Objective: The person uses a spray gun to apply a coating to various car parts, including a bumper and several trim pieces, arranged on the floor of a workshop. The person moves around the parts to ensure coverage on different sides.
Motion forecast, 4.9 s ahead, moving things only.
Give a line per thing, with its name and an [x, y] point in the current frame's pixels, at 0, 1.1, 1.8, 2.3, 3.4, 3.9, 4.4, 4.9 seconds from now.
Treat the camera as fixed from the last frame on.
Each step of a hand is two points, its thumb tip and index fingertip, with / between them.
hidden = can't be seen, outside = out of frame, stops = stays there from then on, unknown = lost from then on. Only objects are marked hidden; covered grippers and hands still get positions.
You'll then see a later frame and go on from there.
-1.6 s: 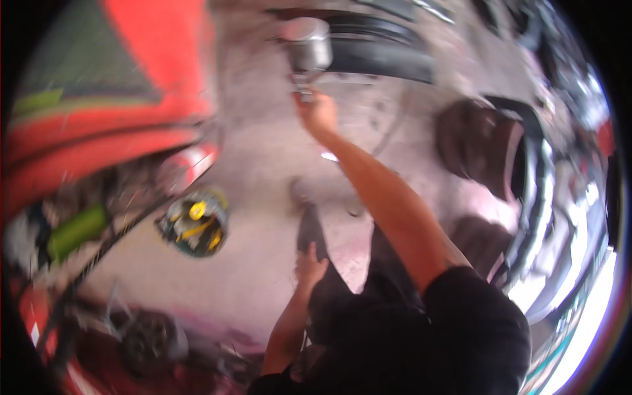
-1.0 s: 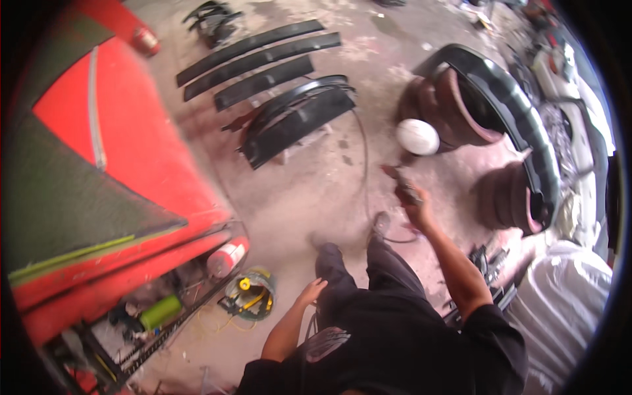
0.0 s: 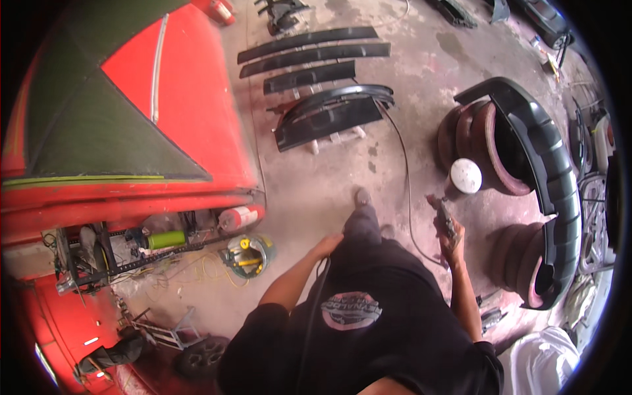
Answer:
spray gun with metal cup and air hose: [453, 196] [447, 146] [464, 150] [469, 148] [442, 125] [434, 123] [456, 151] [496, 231]
curved black wheel arch trim: [328, 96] [328, 96] [328, 96] [328, 96] [338, 107] [332, 91] [395, 77] [462, 38]
left hand: [342, 236]/[343, 238] [348, 77]/[338, 132] [570, 114]/[542, 125] [384, 177]/[379, 178] [320, 112]/[324, 117] [322, 95]/[323, 101] [320, 52]/[326, 54] [456, 4]/[454, 8]
right hand: [438, 222]/[438, 222] [441, 176]/[442, 175] [462, 179]/[462, 168] [462, 168]/[462, 172] [426, 140]/[428, 145] [419, 139]/[421, 145] [441, 166]/[444, 165] [474, 235]/[472, 235]

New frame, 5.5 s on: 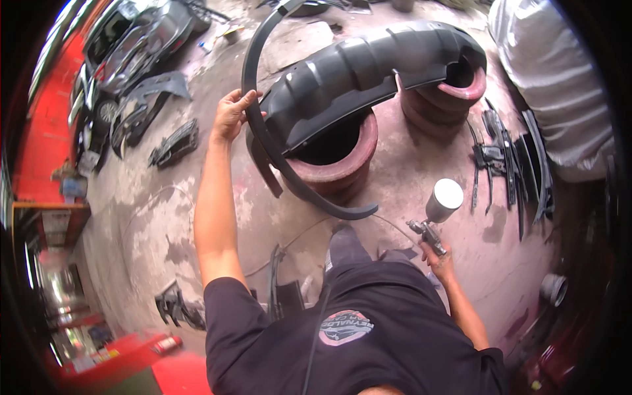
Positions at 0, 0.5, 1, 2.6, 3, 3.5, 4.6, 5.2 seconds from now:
spray gun with metal cup and air hose: [436, 216] [415, 219] [407, 225] [387, 55] [453, 51] [344, 80] [344, 163] [340, 101]
curved black wheel arch trim: [257, 123] [292, 77] [313, 77] [293, 91] stops
left hand: [252, 92]/[256, 93] [301, 48]/[302, 50] [324, 54]/[323, 55] [340, 280]/[337, 280] [358, 256]/[357, 254] [348, 264]/[348, 262] [431, 276]/[430, 276] [413, 269]/[413, 270]
right hand: [424, 244]/[422, 245] [393, 242]/[395, 243] [382, 242]/[383, 245] [387, 74]/[390, 73] [434, 63]/[435, 71] [353, 108]/[355, 104] [373, 170]/[368, 166] [359, 124]/[362, 120]

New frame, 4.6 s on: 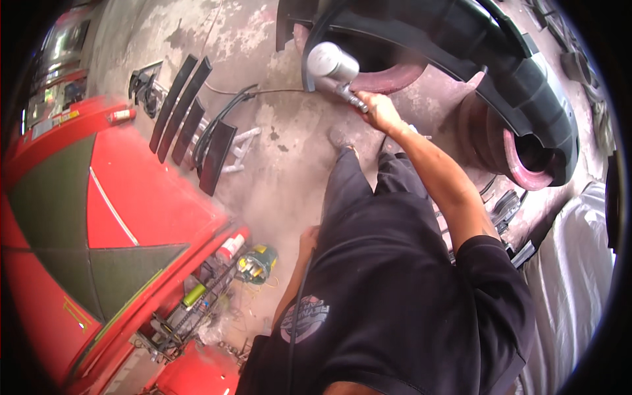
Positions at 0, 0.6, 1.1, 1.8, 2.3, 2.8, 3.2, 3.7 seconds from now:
spray gun with metal cup and air hose: [338, 75] [390, 24] [585, 132] outside [583, 102] outside [300, 84] [365, 69]
left hand: [319, 228]/[321, 227] [317, 207]/[317, 207] [297, 172]/[300, 170] [318, 207]/[322, 205] [316, 186]/[318, 186] [327, 218]/[329, 216] [345, 251]/[347, 250] [298, 253]/[301, 252]
right hand: [356, 106]/[357, 99] [383, 59]/[392, 59] [560, 111]/[554, 118] [373, 1]/outside [556, 83]/[555, 92] outside [324, 106]/[327, 100] [354, 102]/[361, 98]

